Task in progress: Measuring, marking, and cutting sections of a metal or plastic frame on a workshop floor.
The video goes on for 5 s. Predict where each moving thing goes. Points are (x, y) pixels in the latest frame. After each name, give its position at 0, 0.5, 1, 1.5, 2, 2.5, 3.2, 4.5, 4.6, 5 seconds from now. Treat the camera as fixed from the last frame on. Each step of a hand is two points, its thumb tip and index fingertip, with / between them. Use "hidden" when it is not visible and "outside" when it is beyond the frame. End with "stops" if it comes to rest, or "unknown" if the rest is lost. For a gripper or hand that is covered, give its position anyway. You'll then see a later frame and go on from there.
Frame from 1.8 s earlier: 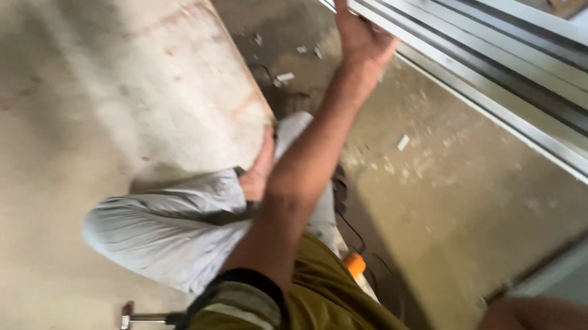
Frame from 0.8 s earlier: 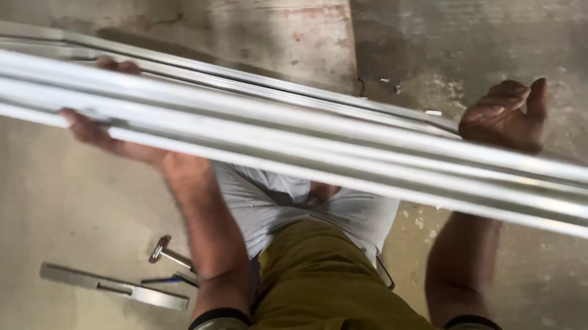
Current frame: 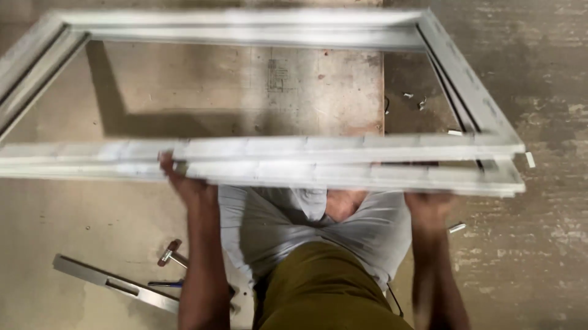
white window frame: (276, 148) (267, 96) (284, 102) (286, 113) (273, 119) (257, 128) (261, 137) stops
white window frame: (276, 174) (265, 152) stops
black marker pen with blue end: (164, 283) (164, 283) (164, 283) (164, 283) (164, 283) (164, 283) (164, 283) (291, 222) (295, 215) (303, 220)
blue marker cap: (161, 295) (161, 295) (161, 295) (161, 295) (161, 295) (161, 295) (161, 295) (193, 273) (199, 296) (201, 321)
left hand: (164, 154)/(174, 143) (271, 135)/(251, 115) (246, 134)/(239, 95) (252, 130)/(246, 101) (259, 139)/(246, 119) (203, 205)/(186, 198) (189, 293)/(191, 300) (211, 268)/(208, 263) (206, 288)/(208, 291) (239, 329)/outside
right hand: (445, 171)/(436, 153) (358, 138)/(367, 126) (347, 130)/(341, 84) (346, 124)/(352, 97) (347, 136)/(351, 104) (344, 140)/(347, 111) (350, 133)/(350, 109) (284, 230)/(282, 217) (291, 221)/(291, 209) (290, 223)/(292, 211)

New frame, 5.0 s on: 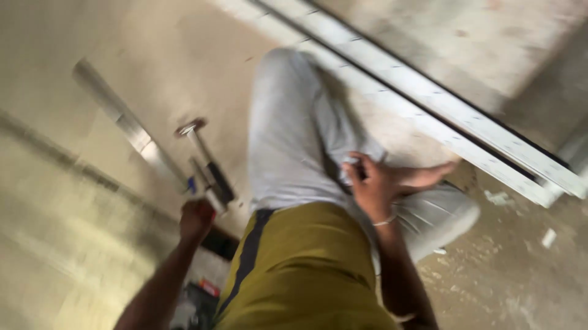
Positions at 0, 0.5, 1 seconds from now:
black marker pen with blue end: (359, 170) (347, 168) (387, 188)
red tape measure: (211, 211) (257, 152) (391, 195)
left hand: (214, 207)/(210, 205) (248, 145)/(252, 150) (389, 207)/(405, 178)
right hand: (348, 164)/(354, 155) (346, 169)/(346, 158) (397, 184)/(390, 181)

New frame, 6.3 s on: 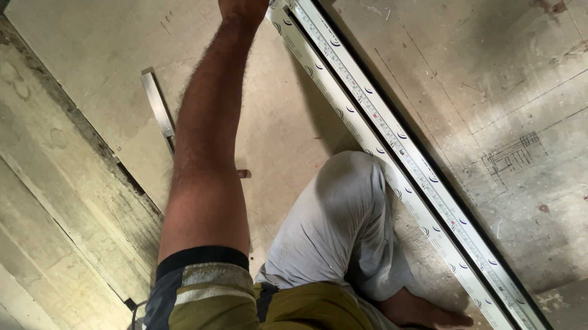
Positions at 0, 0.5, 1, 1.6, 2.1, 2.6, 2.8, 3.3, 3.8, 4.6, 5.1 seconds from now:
black marker pen with blue end: hidden hidden hidden hidden hidden hidden hidden (509, 253) (462, 183) (459, 174) (471, 189)
red tape measure: hidden hidden (275, 12) (405, 127) (412, 120) (414, 120) (413, 121) (435, 125) (435, 120) (436, 120) (431, 125)

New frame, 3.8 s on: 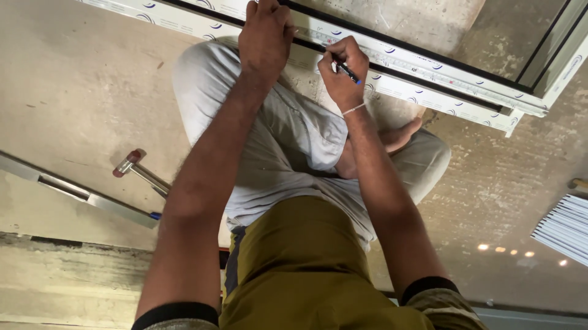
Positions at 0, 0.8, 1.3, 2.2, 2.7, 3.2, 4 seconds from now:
black marker pen with blue end: (347, 72) (340, 65) (359, 71) (508, 124) (513, 133) (517, 141) (501, 138)
red tape measure: (277, 29) (278, 28) (282, 33) (305, 35) (293, 60) (284, 66) (274, 57)
left hand: (292, 29)/(286, 26) (292, 28)/(286, 24) (292, 34)/(290, 26) (304, 28)/(300, 27) (311, 51)/(305, 47) (301, 53)/(295, 51) (280, 53)/(276, 52)
right hand: (327, 52)/(333, 48) (325, 48)/(332, 47) (347, 58)/(354, 57) (505, 121)/(522, 116) unknown

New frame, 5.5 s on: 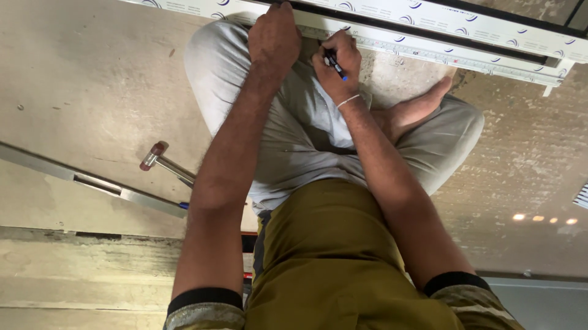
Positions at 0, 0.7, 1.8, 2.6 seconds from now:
slotted metal template bar: (96, 184) (96, 184) (96, 184) (84, 202)
black marker pen with blue end: (335, 66) (333, 64) (369, 118) (371, 124)
red tape measure: (285, 35) (284, 32) (301, 112) (177, 206)
left hand: (294, 28)/(286, 16) (294, 27)/(288, 19) (324, 121)/(312, 94) (150, 201)/(137, 208)
right hand: (322, 49)/(328, 44) (322, 52)/(328, 44) (353, 108)/(362, 94) (360, 108)/(369, 91)

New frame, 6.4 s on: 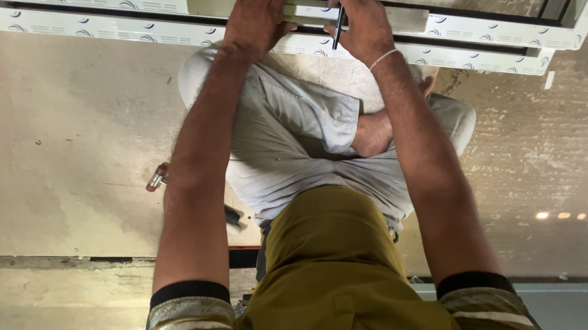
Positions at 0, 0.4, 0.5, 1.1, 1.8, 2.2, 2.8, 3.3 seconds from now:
slotted metal template bar: (308, 13) (311, 11) (310, 9) (311, 12) (310, 13) (303, 12) (295, 11) (310, 12)
black marker pen with blue end: (338, 27) (339, 27) (339, 26) (347, 26) (369, 25) (319, 19) (317, 16) outside
right hand: (328, 28)/(334, 3) (327, 26)/(336, 3) (329, 27)/(337, 3) (334, 31)/(345, 5) (343, 10)/outside (303, 16)/(306, 12) (303, 13)/(306, 8) (311, 2)/(319, 2)

